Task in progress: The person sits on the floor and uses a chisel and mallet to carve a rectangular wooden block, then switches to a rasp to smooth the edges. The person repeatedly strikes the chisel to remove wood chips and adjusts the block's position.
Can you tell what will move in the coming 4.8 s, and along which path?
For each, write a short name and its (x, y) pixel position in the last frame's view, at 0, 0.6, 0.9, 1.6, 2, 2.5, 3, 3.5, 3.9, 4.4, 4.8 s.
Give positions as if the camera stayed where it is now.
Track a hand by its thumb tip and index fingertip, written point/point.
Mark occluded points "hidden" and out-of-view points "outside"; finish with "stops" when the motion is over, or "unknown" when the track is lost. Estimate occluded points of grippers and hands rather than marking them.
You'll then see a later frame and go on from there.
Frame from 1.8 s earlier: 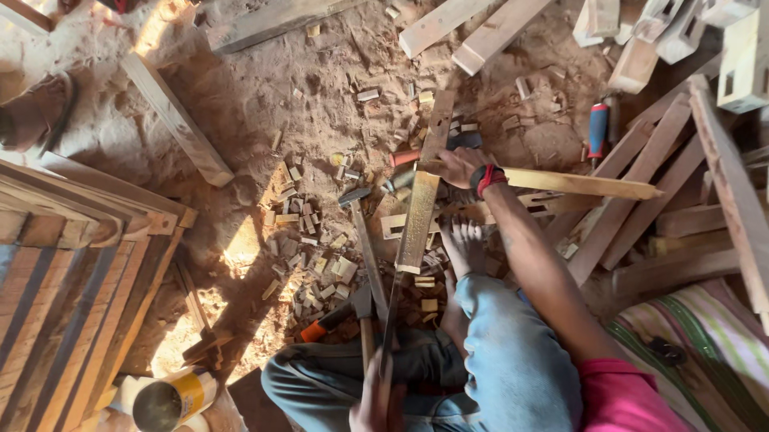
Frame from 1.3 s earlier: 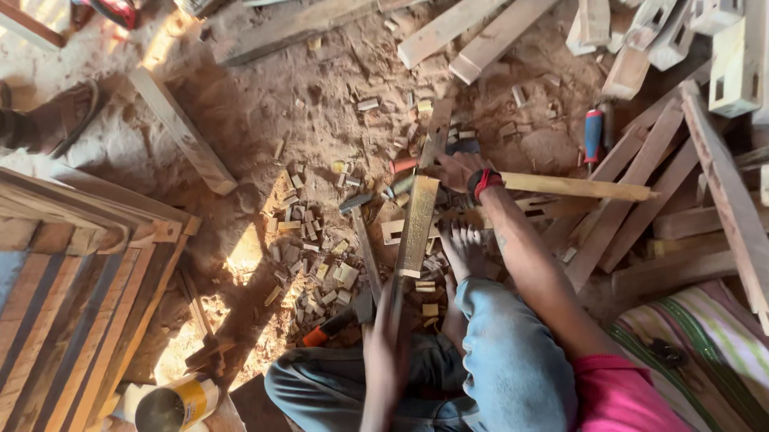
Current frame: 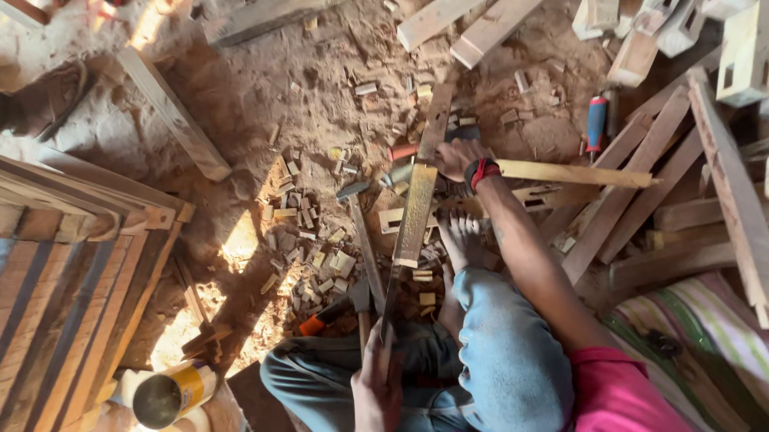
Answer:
hand saw with dark blade: (393, 286) (405, 283) (430, 197) (408, 262) (394, 199) (307, 212) (368, 180) stops
yellow wooden bar with tenons: (547, 172) (549, 172) (547, 173) (547, 171) (542, 170) (533, 182) (666, 98) (678, 97) (685, 112) (664, 120) (628, 135)
yellowish-brown mortised wooden block: (423, 180) (423, 180) (423, 180) (423, 180) (423, 180) (423, 180) (405, 157) (381, 163) stops
wooden-handled hammer: (364, 322) (364, 322) (364, 322) (364, 322) (364, 322) (364, 322) (364, 322) (364, 322) (368, 337) (373, 339) (363, 303)
left hand: (395, 350)/(377, 317) (394, 351)/(379, 315) (415, 239)/(397, 211) (403, 305)/(388, 270) (392, 276)/(376, 244) (326, 253)/(316, 233) (372, 221)/(364, 195) (354, 260)/(340, 241) (364, 323)/(349, 309) (371, 323)/(373, 326) (359, 314)/(354, 313)
right hand: (414, 160)/(450, 164) (413, 160)/(448, 166) (411, 158)/(446, 164) (413, 153)/(449, 161) (411, 155)/(445, 163) (476, 192)/(478, 151) (634, 89)/(663, 56) (645, 102)/(646, 89) (651, 113)/(669, 97) (607, 139)/(644, 106) (571, 165)/(601, 139)

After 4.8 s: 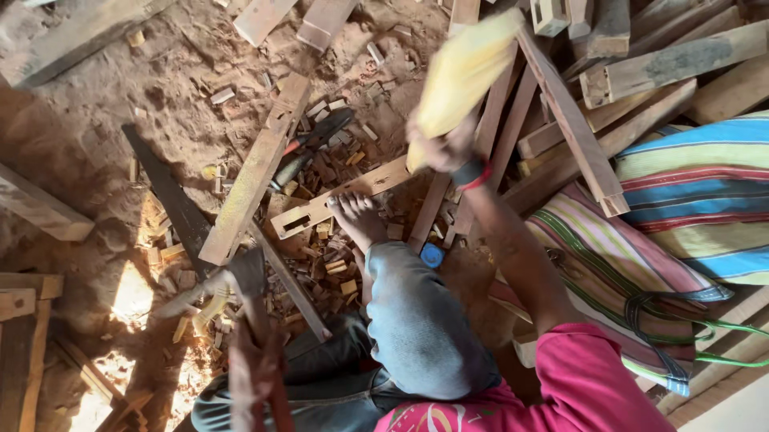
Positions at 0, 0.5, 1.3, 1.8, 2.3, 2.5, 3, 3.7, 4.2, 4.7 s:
wooden-handled hammer: (256, 318) hidden (465, 68) (498, 73) (258, 315) (279, 346) (279, 339) (283, 334) (291, 335) (305, 351)
narrow pinkish wooden rail: (572, 120) (572, 120) (572, 120) (572, 120) (572, 120) (572, 120) (559, 83) (494, 130) stops
wide pinkish-brown wooden plank: (610, 142) (610, 142) (610, 142) (610, 142) (610, 142) (610, 142) (610, 142) (604, 147) (608, 171) (645, 156)
left hand: (280, 326)/(275, 328) (256, 127)/(252, 61) (336, 124)/(347, 87) (343, 113)/(357, 66) (283, 336)/(271, 329) (304, 356)/(294, 342) (305, 346)/(291, 342) (312, 330)/(293, 339) (318, 325)/(289, 348) (309, 318)/(292, 321)
right hand: (425, 125)/(439, 95) (415, 130)/(421, 110) (404, 117)/(414, 103) (413, 106)/(408, 108) (409, 137)/(425, 101) (428, 163)/(454, 128) (574, 156)/(608, 136) (509, 175)/(579, 159) (584, 173)/(577, 175) (598, 172)/(635, 160)

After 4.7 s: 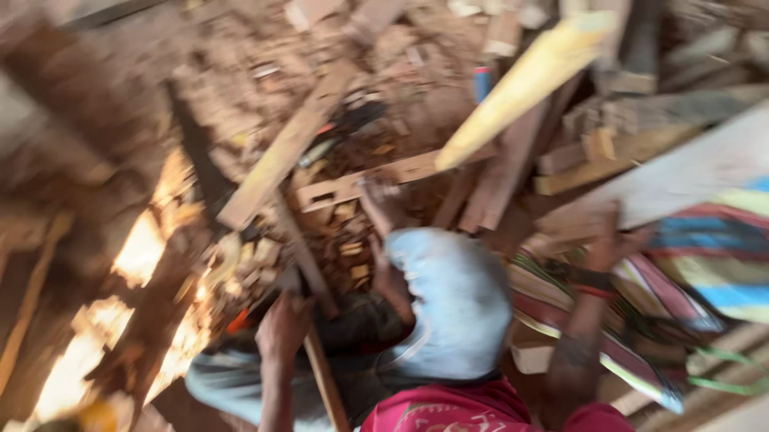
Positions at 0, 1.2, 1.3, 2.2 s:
wooden-handled hammer: (306, 330) (315, 349) stops
wide pinkish-brown wooden plank: (667, 180) (368, 189) (345, 163) (666, 161)
left hand: (313, 300)/(294, 301) (303, 298)/(285, 290) (301, 291)/(287, 286) (354, 246)/(345, 222)
right hand: (613, 197)/(647, 191) (428, 171)/(437, 150) (449, 172)/(460, 152) (556, 191)/(568, 179)

